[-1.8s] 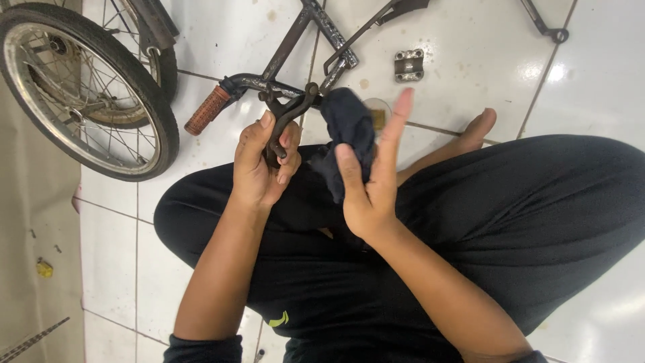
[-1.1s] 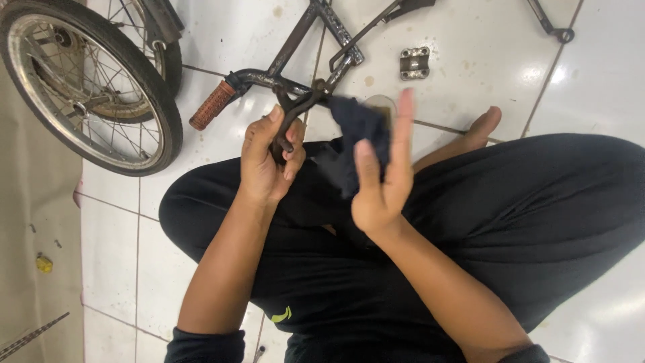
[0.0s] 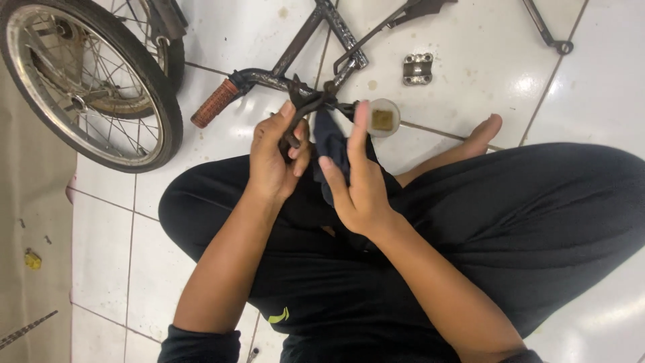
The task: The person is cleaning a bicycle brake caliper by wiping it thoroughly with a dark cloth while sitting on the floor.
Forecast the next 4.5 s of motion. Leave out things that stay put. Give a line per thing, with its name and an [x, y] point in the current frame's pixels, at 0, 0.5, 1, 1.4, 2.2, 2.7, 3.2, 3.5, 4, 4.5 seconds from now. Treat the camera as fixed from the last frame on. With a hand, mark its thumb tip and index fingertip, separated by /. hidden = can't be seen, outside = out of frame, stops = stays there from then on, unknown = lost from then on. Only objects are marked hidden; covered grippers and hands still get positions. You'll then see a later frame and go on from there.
dark metal brake caliper: [301, 113] [293, 114] [292, 112] [294, 113] [304, 114] [313, 128] [317, 131] [315, 135] [314, 136] [304, 143]
dark navy cloth: [331, 149] [327, 150] [346, 136] [341, 143] [335, 144] [340, 138] [347, 147] [349, 146] [347, 143] [329, 144]
left hand: [281, 102]/[298, 139] [276, 105]/[291, 148] [272, 102]/[290, 143] [272, 106]/[289, 146] [286, 104]/[305, 143] [297, 105]/[318, 149] [288, 99]/[324, 143] [288, 99]/[320, 147] [304, 110]/[315, 146] [309, 105]/[317, 146]
right hand: [331, 157]/[370, 101] [326, 163]/[363, 105] [349, 156]/[413, 109] [343, 154]/[401, 93] [325, 163]/[374, 110] [324, 150]/[395, 97] [341, 149]/[397, 89] [341, 143]/[383, 85] [329, 151]/[355, 86] [312, 157]/[336, 95]

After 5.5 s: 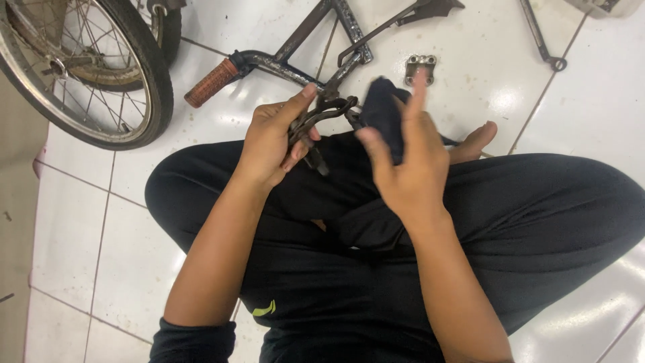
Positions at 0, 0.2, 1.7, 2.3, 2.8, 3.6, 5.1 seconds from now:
dark metal brake caliper: [315, 116] [315, 114] [299, 105] [284, 96] [282, 97] [276, 93] [306, 110]
dark navy cloth: [384, 117] [393, 116] [338, 142] [351, 127] [337, 134] [376, 155] [375, 134]
left hand: [304, 86]/[314, 133] [288, 78]/[313, 133] [268, 93]/[290, 145] [250, 84]/[279, 135] [248, 81]/[277, 135] [237, 82]/[271, 138] [285, 94]/[294, 146]
right hand: [360, 130]/[421, 76] [392, 125]/[443, 80] [337, 152]/[380, 93] [353, 140]/[396, 85] [339, 147]/[373, 91] [401, 148]/[423, 115] [383, 132]/[403, 84]

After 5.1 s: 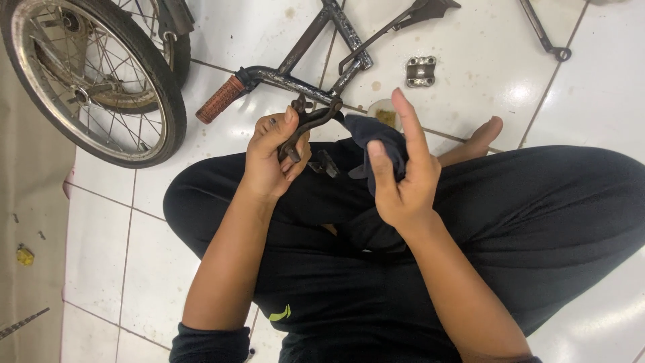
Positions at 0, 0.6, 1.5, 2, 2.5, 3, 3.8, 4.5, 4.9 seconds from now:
dark metal brake caliper: [308, 120] [309, 118] [298, 116] [296, 119] [301, 118] [301, 111] [308, 115] [307, 114] [299, 106]
dark navy cloth: [375, 141] [341, 142] [370, 128] [370, 133] [362, 134] [356, 130] [357, 133] [338, 140] [358, 137]
left hand: [287, 105]/[298, 154] [287, 104]/[301, 153] [270, 103]/[290, 153] [264, 107]/[283, 155] [269, 108]/[286, 154] [271, 103]/[289, 150] [284, 106]/[297, 155] [282, 106]/[293, 155] [272, 98]/[292, 148]
right hand: [383, 139]/[400, 92] [336, 159]/[357, 97] [371, 134]/[384, 86] [358, 140]/[369, 101] [351, 132]/[350, 103] [348, 139]/[350, 98] [345, 140]/[367, 88] [322, 158]/[351, 99] [352, 151]/[392, 102]

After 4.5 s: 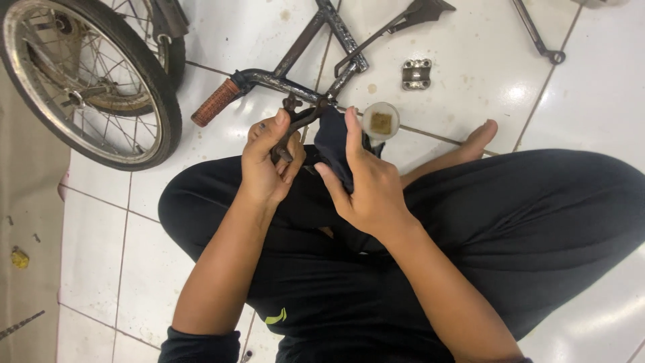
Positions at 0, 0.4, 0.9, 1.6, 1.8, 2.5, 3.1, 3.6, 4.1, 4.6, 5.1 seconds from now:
dark metal brake caliper: [302, 118] [295, 111] [296, 109] [296, 107] [316, 98] [330, 151] [326, 244] [312, 305] [327, 346] [317, 238] [288, 156]
dark navy cloth: [334, 144] [354, 141] [345, 140] [329, 151] [326, 150] [359, 231] [370, 324] outside outside [380, 285] [330, 181]
left hand: [278, 110]/[290, 159] [268, 103]/[288, 152] [268, 98]/[294, 144] [276, 103]/[297, 154] [294, 107]/[307, 158] [304, 148]/[314, 205] [296, 231]/[332, 259] [273, 295]/[308, 325] [285, 337]/[328, 357] [298, 223]/[334, 233] [288, 120]/[300, 158]
right hand: [318, 162]/[347, 104] [348, 155]/[387, 106] [336, 163]/[375, 109] [338, 168]/[353, 113] [335, 173]/[358, 115] [358, 244]/[405, 181] [375, 320]/[431, 325] outside outside [399, 270]/[398, 273] [356, 173]/[295, 156]

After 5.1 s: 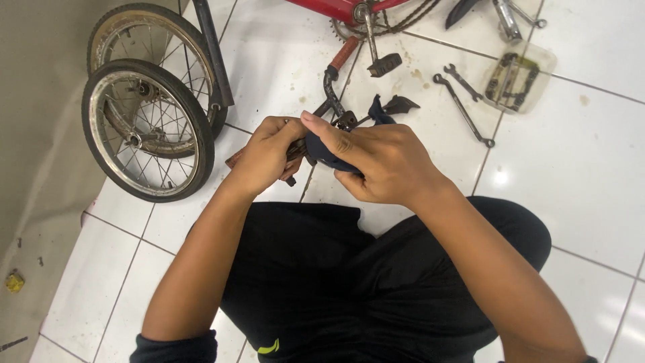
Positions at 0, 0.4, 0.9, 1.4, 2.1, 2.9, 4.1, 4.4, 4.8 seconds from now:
dark metal brake caliper: [299, 147] [319, 106] [315, 102] [309, 94] [308, 90] [316, 96] [319, 105] [311, 111] [316, 108]
dark navy cloth: [326, 151] [360, 114] [339, 97] [335, 96] [351, 97] [351, 111] [366, 99] [351, 112] [349, 104]
left hand: [303, 123]/[307, 150] [311, 91]/[315, 124] [312, 88]/[320, 120] [298, 89]/[300, 121] [293, 85]/[300, 117] [302, 90]/[328, 109] [304, 100]/[335, 127] [304, 106]/[332, 133] [308, 107]/[334, 130]
right hand: [343, 161]/[311, 116] [365, 119]/[388, 64] [337, 106]/[359, 57] [336, 115]/[344, 64] [352, 110]/[382, 63] [353, 110]/[373, 59] [369, 101]/[390, 58] [356, 99]/[357, 61] [358, 98]/[353, 60]

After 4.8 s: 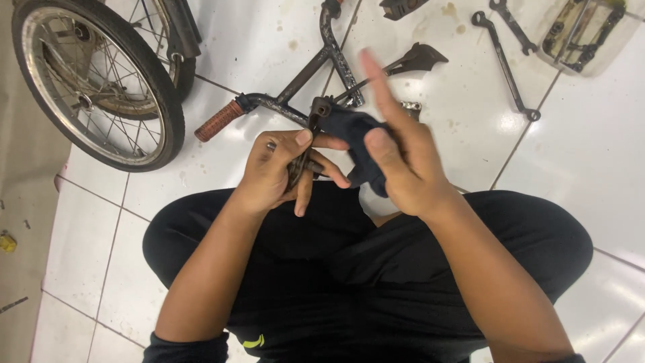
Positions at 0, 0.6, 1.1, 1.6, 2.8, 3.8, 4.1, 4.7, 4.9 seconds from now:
dark metal brake caliper: [311, 129] [308, 150] [319, 143] [320, 144] [317, 127] [323, 104] [325, 105] [313, 125] [308, 126]
dark navy cloth: [358, 141] [351, 149] [378, 132] [368, 142] [361, 145] [363, 144] [360, 144] [354, 145] [351, 146]
left hand: [300, 132]/[335, 154] [307, 128]/[326, 160] [301, 130]/[336, 167] [298, 129]/[342, 169] [286, 117]/[320, 151] [272, 117]/[311, 151] [267, 117]/[302, 155] [287, 113]/[312, 137] [279, 115]/[306, 138]
right hand: [371, 136]/[366, 72] [354, 180]/[375, 84] [350, 131]/[374, 69] [334, 140]/[333, 140] [338, 135]/[335, 119] [355, 110]/[350, 101] [354, 116]/[349, 105] [330, 136]/[333, 115] [324, 141]/[326, 126]

